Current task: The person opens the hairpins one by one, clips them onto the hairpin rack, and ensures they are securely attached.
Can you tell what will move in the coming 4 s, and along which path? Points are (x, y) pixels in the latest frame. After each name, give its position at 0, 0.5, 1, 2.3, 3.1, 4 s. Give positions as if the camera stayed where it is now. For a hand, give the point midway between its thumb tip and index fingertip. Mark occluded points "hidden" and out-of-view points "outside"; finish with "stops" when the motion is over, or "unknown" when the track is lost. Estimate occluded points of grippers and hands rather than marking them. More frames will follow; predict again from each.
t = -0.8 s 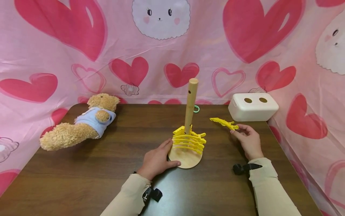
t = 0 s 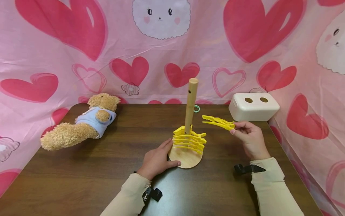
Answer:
yellow hair clip: (219, 123) (214, 126) (209, 128) (196, 130) stops
right hand: (232, 127) (230, 132) (222, 134) (210, 136) stops

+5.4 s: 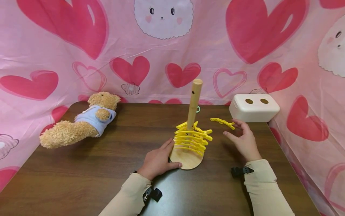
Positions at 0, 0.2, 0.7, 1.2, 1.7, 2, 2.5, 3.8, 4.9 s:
right hand: (230, 126) (230, 128) (236, 128) (227, 133) (224, 134) (224, 133) (227, 133) (230, 122) (233, 124)

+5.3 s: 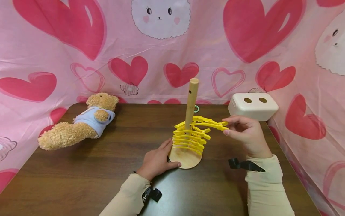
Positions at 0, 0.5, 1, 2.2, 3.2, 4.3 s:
yellow hair clip: (210, 122) (201, 125) (198, 125) (194, 125) (192, 124) (192, 123)
right hand: (225, 126) (215, 129) (212, 129) (207, 128) (206, 125) (200, 133)

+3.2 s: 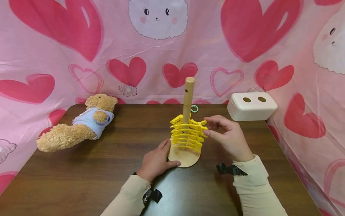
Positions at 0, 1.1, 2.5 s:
right hand: (204, 126) (199, 133) unknown

